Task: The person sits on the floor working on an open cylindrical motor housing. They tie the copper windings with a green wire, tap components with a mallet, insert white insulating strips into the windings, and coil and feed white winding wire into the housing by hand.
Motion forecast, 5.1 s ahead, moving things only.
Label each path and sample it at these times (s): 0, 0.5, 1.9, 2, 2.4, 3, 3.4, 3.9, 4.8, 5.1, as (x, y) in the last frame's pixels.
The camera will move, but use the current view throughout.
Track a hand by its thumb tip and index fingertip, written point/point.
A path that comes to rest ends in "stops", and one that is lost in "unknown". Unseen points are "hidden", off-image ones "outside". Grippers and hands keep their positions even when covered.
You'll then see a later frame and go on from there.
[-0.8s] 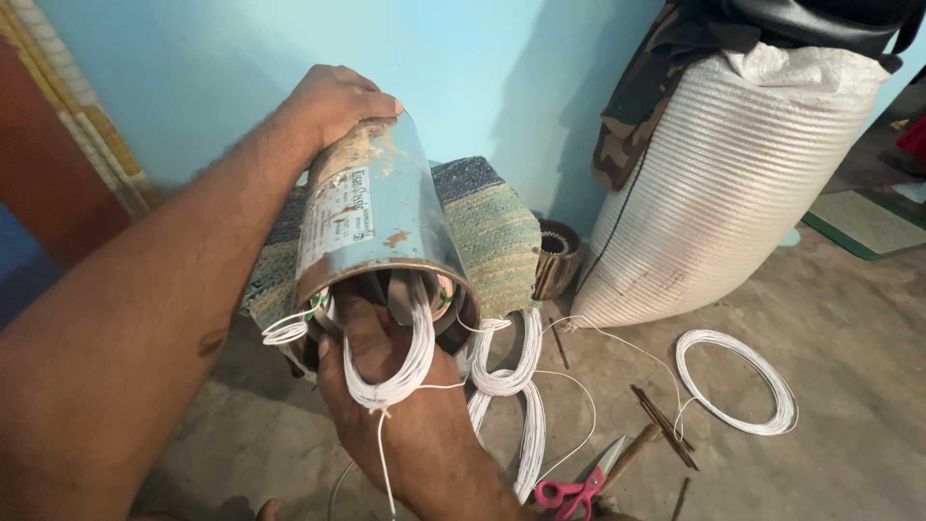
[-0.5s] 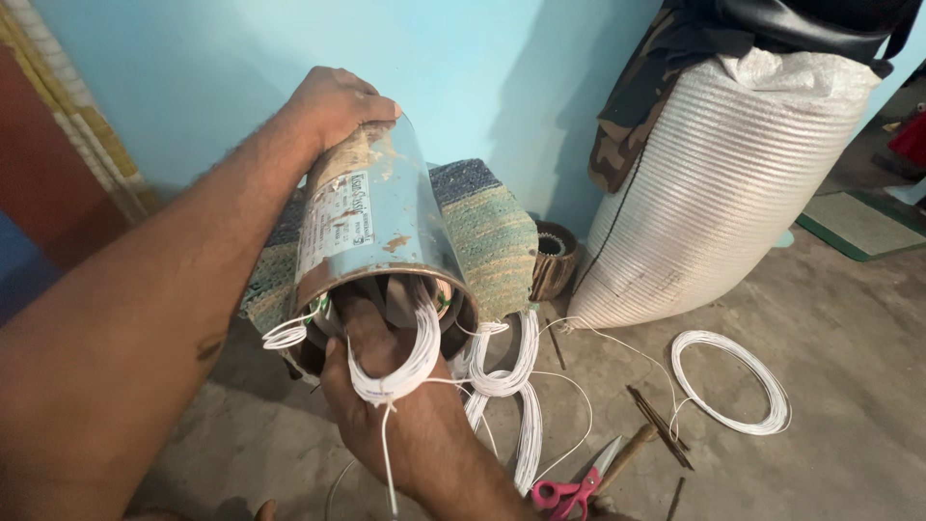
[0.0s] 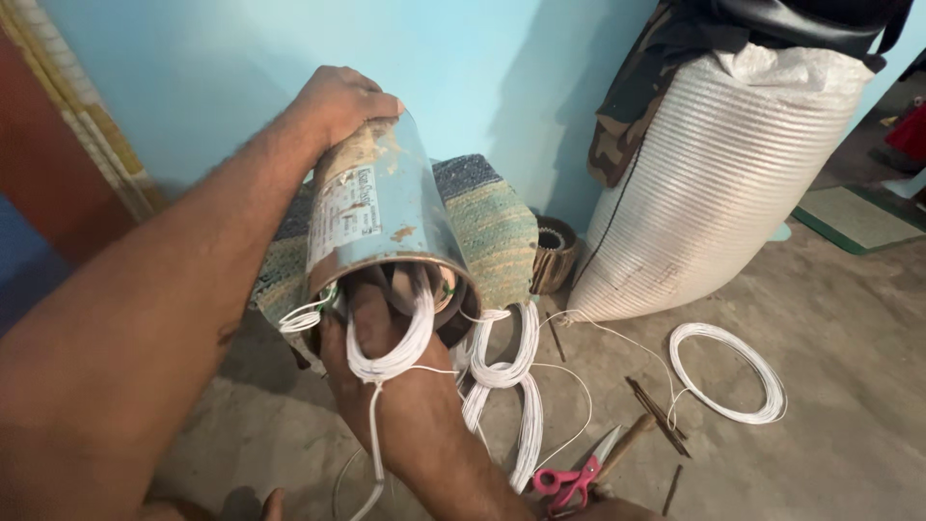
light blue cylindrical motor housing: (379, 229) (380, 229) (426, 230) (428, 231) (427, 230) (398, 231) (383, 227) (384, 230) (375, 225) (374, 225)
small white wire coil: (392, 344) (394, 333) (393, 351) (393, 348) (394, 335) (356, 341) hidden hidden hidden hidden
left hand: (400, 110)/(383, 98) (397, 110)/(380, 98) (414, 118)/(388, 109) (419, 116)/(386, 101) (420, 119)/(392, 105) (402, 119)/(389, 121) (401, 113)/(385, 101) stops
right hand: (330, 330)/(349, 287) (336, 335)/(346, 312) (450, 382)/(451, 368) (456, 374)/(446, 338) (446, 355)/(449, 353) (385, 376)/(370, 323) (362, 385)/(374, 345) (365, 358)/(371, 343) (361, 364)/(363, 353) (357, 371)/(358, 332)

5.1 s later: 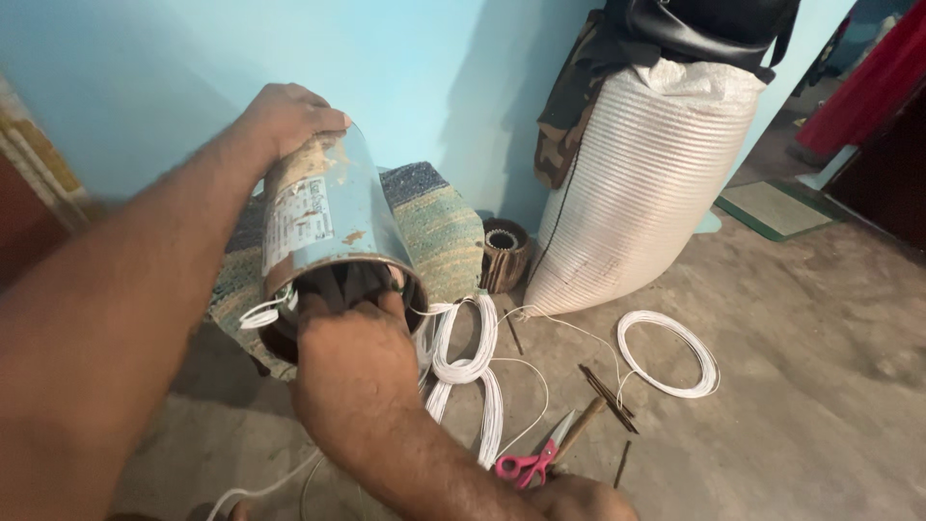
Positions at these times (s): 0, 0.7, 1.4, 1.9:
light blue cylindrical motor housing: (328, 233) (341, 232) (366, 236) (375, 238)
left hand: (346, 126)/(330, 114) (351, 130)/(342, 127) (355, 134)/(329, 126) (363, 135)/(336, 124)
right hand: (312, 367)/(312, 331) (317, 342)/(320, 323) (365, 341)/(374, 337) (378, 359)/(382, 353)

